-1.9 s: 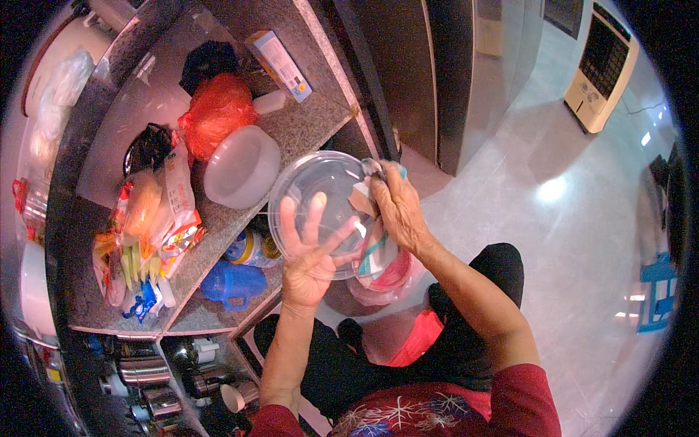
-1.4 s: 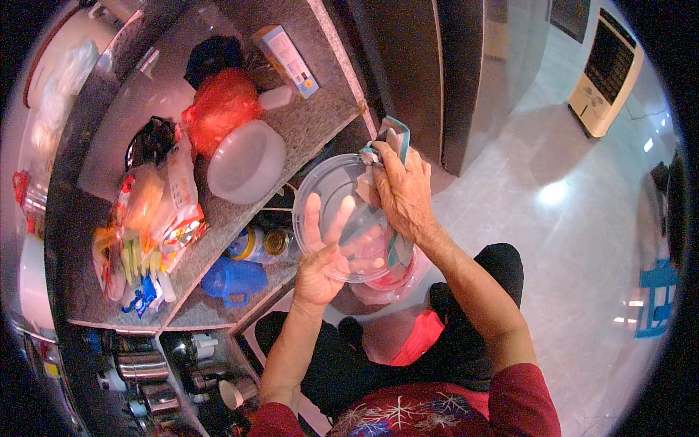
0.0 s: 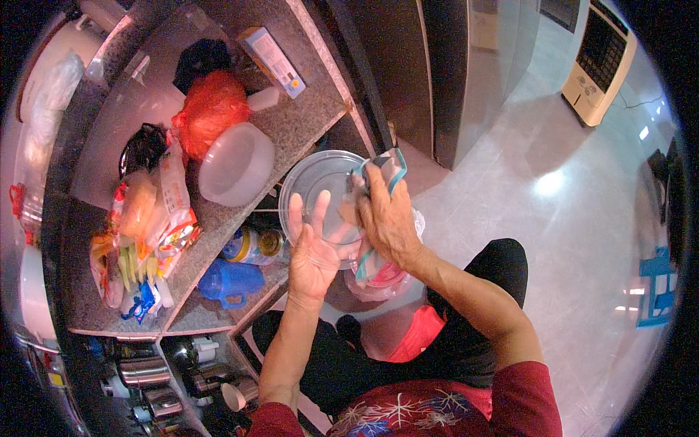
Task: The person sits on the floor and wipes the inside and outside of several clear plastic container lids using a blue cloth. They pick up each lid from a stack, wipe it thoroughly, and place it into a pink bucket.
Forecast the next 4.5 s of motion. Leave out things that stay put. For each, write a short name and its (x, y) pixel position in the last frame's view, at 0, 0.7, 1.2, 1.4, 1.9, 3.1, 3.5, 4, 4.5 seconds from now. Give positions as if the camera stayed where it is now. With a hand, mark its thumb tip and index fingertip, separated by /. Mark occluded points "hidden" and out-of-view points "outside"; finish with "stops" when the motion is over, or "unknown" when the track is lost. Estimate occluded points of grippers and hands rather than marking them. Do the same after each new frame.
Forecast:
patterned cloth with blue trim: (374, 197) (353, 207) (393, 226) (399, 170) (329, 226) (361, 169) (329, 229) (369, 176) (306, 231)
clear round plastic lid: (333, 210) (353, 218) (315, 209) (336, 220) (348, 225) (349, 234) (358, 249) (342, 233) (349, 229)
left hand: (304, 228)/(295, 194) (325, 239)/(321, 204) (281, 227)/(276, 197) (317, 224)/(311, 201) (310, 230)/(325, 211) (341, 261)/(327, 216) (343, 281)/(337, 240) (333, 259)/(323, 215) (334, 262)/(318, 232)
right hand: (363, 201)/(365, 170) (356, 197)/(351, 160) (379, 203)/(395, 194) (410, 151)/(418, 138) (336, 260)/(324, 222) (356, 209)/(351, 179) (346, 265)/(327, 247) (364, 197)/(365, 173) (319, 261)/(303, 248)

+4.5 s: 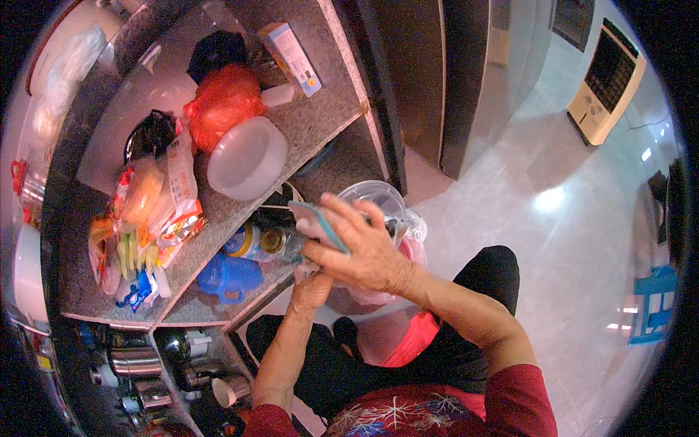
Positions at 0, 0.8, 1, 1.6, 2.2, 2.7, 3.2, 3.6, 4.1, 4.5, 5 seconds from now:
patterned cloth with blue trim: (318, 227) (330, 236) (360, 186) (335, 203) (378, 187) (356, 187) (331, 221) (417, 155) (414, 151) (408, 159) (410, 162)
clear round plastic lid: (358, 229) (366, 244) (370, 239) (366, 231) (336, 213) (357, 223) (348, 217) (369, 231) (381, 255) stops
left hand: (342, 260)/(327, 231) (354, 278)/(342, 255) (355, 263)/(345, 227) (349, 259)/(334, 222) (310, 240)/(293, 204) (308, 230)/(324, 206) (282, 225)/(308, 204) (320, 230)/(335, 216) (390, 267)/(392, 256) (391, 286)/(395, 270) (399, 289)/(400, 274)
right hand: (328, 259)/(314, 244) (338, 276)/(323, 258) (356, 222)/(349, 198) (333, 244)/(322, 225) (378, 195)/(383, 172) (344, 217)/(338, 191) (344, 241)/(328, 210) (407, 172)/(409, 149) (407, 172)/(410, 150) (405, 180)/(406, 157) (405, 183)/(404, 158)

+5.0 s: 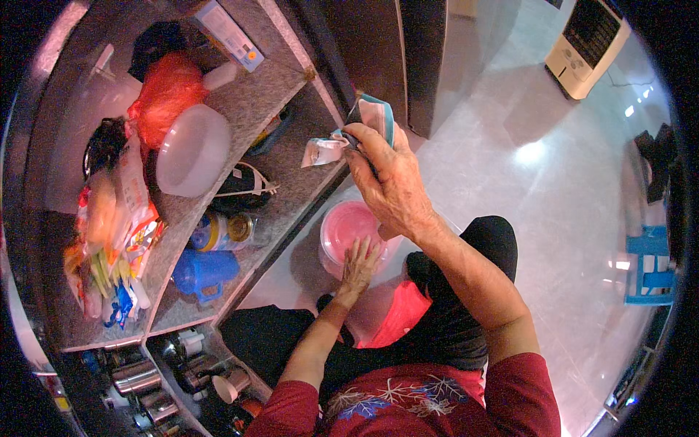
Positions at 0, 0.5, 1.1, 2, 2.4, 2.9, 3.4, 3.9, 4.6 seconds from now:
patterned cloth with blue trim: (358, 129) (349, 123) (347, 125) (345, 126) (343, 124) (241, 202) (257, 170) (278, 171) (277, 155)
clear round plastic lid: (354, 233) (339, 258) stops
clear round plastic lid: (191, 150) (191, 150) (191, 150) (184, 153) (154, 145) (284, 179) (310, 188) (311, 213) (307, 214)
left hand: (378, 261)/(377, 244) (277, 186)/(251, 169) (190, 164)/(193, 159) (182, 159)/(178, 156) (179, 155)/(164, 156) (290, 232)/(262, 209) (301, 231)/(280, 208) (306, 239)/(294, 211) (292, 244)/(271, 206)
right hand: (355, 154)/(350, 125) (349, 146)/(348, 122) (345, 146)/(343, 122) (341, 151)/(339, 125) (337, 151)/(335, 122) (266, 237)/(236, 204) (261, 226)/(244, 196) (270, 203)/(271, 175) (270, 189)/(271, 166)

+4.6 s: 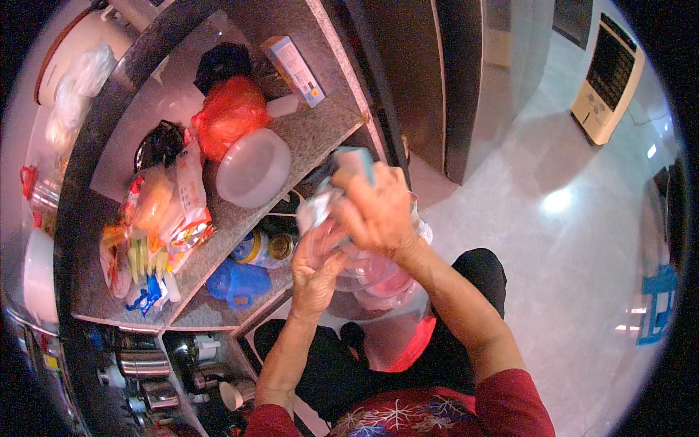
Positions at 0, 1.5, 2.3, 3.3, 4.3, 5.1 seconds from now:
patterned cloth with blue trim: (344, 181) (313, 227) (329, 228) (313, 258) (336, 217) (395, 169)
clear round plastic lid: (358, 235) (354, 213) (320, 198) (340, 216) (332, 206) (351, 202)
left hand: (343, 258)/(328, 224) (281, 243)/(316, 209) (285, 221)/(282, 198) (262, 233)/(307, 199) (297, 226)/(293, 200) (302, 223)/(315, 208)
right hand: (335, 208)/(338, 189) (311, 257)/(295, 234) (336, 251)/(326, 226) (336, 283)/(319, 270) (340, 242)/(331, 219) (393, 168)/(399, 150)

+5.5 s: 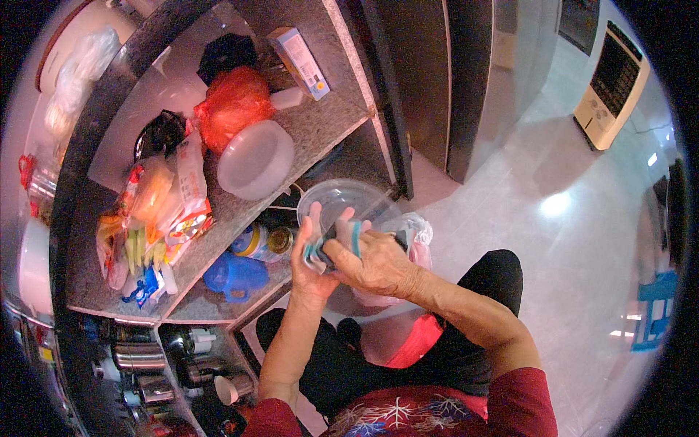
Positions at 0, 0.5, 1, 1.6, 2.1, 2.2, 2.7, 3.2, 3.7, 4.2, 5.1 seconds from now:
patterned cloth with blue trim: (339, 240) (351, 189) (327, 228) (383, 190) (355, 223) (354, 220) (343, 207) (345, 235) (332, 194) (339, 251) (374, 191)
clear round plastic lid: (351, 229) (372, 223) (368, 228) (354, 221) (353, 225) (354, 224) (362, 239) (341, 222) (368, 231) (341, 223) (345, 224)
left hand: (294, 220)/(322, 198) (314, 222)/(322, 198) (295, 225)/(333, 210) (328, 222)/(310, 195) (320, 226)/(320, 206) (317, 224)/(319, 206) (327, 232)/(323, 206) (307, 227)/(292, 204) (298, 228)/(323, 206) (298, 225)/(295, 202) (314, 226)/(304, 203)
right hand: (340, 262)/(333, 241) (348, 210)/(343, 184) (329, 260)/(313, 230) (393, 214)/(381, 182) (358, 241)/(358, 208) (356, 253)/(352, 224) (344, 230)/(335, 207) (358, 252)/(347, 225) (336, 223)/(326, 190) (359, 276)/(335, 258) (378, 219)/(376, 205)

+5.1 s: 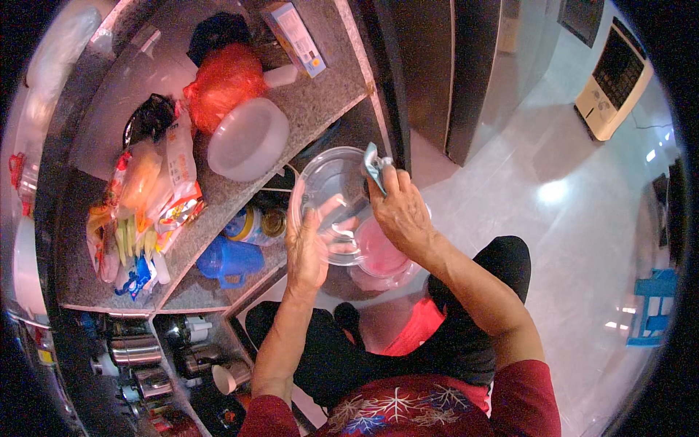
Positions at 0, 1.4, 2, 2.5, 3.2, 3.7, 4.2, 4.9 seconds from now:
patterned cloth with blue trim: (375, 170) (365, 160) (357, 259) (373, 188) (388, 170) stops
clear round plastic lid: (344, 205) (355, 206) (336, 195) (352, 188) (392, 241) stops
left hand: (311, 208)/(300, 184) (311, 204)/(305, 178) (287, 201)/(287, 189) (302, 200)/(305, 200) (359, 245)/(357, 242) (355, 254)/(350, 249) (353, 239)/(338, 224) (354, 256)/(349, 254)
right hand: (379, 201)/(377, 186) (363, 198)/(351, 161) (376, 269)/(355, 263) (387, 217)/(378, 205) (403, 195)/(381, 173) (403, 194)/(384, 175) (402, 195)/(382, 171) (401, 190)/(384, 169)

